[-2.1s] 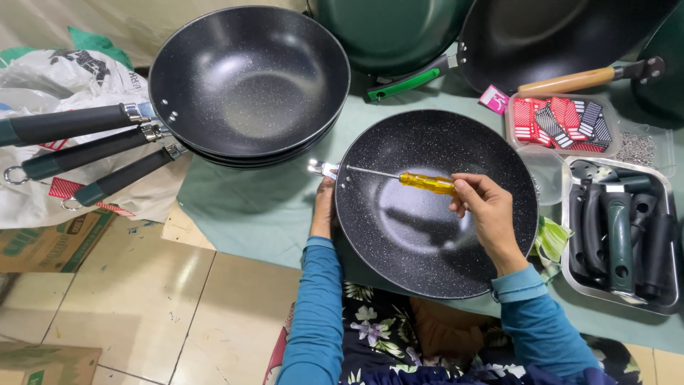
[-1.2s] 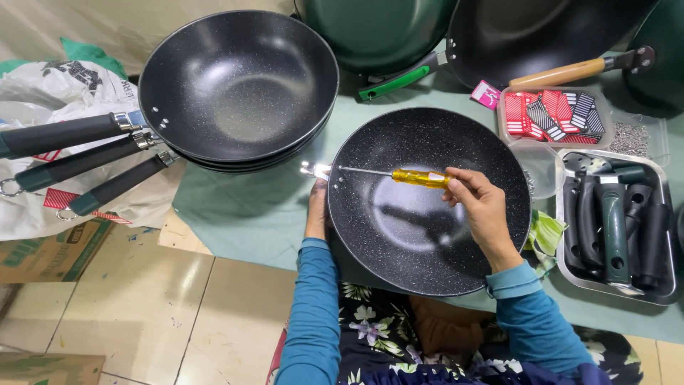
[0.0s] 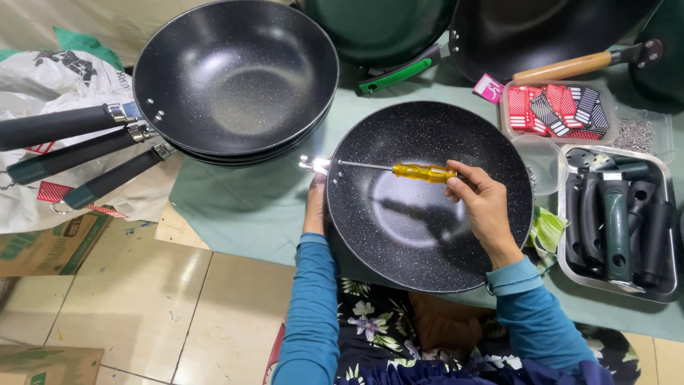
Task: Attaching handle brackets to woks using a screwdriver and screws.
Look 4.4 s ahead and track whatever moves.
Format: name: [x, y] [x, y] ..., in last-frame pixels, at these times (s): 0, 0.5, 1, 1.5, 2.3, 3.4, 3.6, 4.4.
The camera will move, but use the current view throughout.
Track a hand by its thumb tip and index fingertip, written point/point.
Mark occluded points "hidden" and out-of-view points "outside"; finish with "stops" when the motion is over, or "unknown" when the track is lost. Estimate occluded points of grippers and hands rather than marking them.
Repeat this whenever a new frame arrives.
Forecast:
yellow-handled screwdriver: [405, 170] [404, 171] [404, 171] [404, 170] [404, 168] [414, 189] [410, 190] [407, 187]
right hand: [450, 181]/[450, 162] [448, 179]/[448, 164] [446, 183]/[447, 162] [447, 182]/[448, 163] [446, 178]/[446, 159] [457, 198]/[456, 178] [454, 197]/[455, 176] [452, 194]/[452, 182]

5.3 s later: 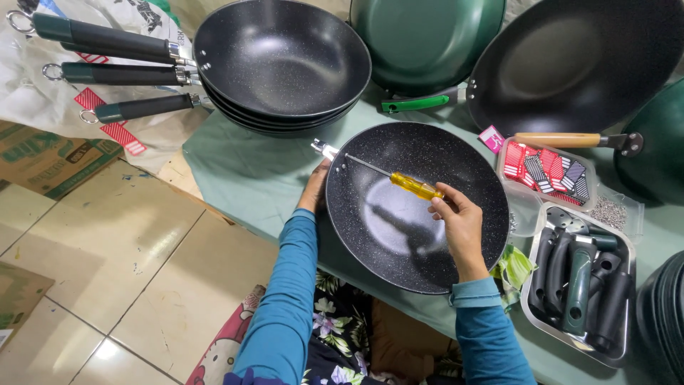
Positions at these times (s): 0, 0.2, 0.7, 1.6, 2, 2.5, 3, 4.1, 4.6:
left hand: [332, 172]/[334, 159] [332, 172]/[333, 158] [333, 173]/[334, 158] [337, 175]/[337, 158] [337, 176]/[338, 158] [337, 175]/[339, 160] [336, 169]/[342, 164] [345, 182]/[351, 181] [344, 179]/[351, 181]
right hand: [434, 201]/[440, 186] [437, 198]/[440, 187] [437, 198]/[442, 181] [439, 193]/[443, 180] [440, 190]/[441, 181] [438, 195]/[443, 181] [441, 192]/[442, 179] [449, 187]/[447, 177] [449, 187]/[447, 177]

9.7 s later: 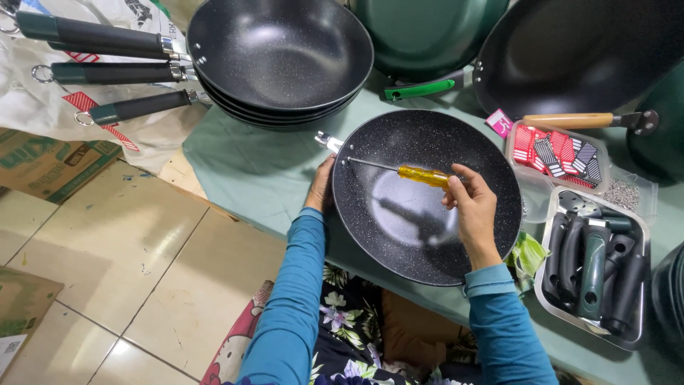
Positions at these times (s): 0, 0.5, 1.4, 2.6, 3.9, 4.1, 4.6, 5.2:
right hand: [451, 179]/[454, 165] [449, 186]/[452, 170] [447, 182]/[448, 174] [449, 180]/[450, 176] [450, 187]/[455, 171] [451, 182]/[453, 172] [451, 180]/[448, 181] [446, 188]/[448, 175]

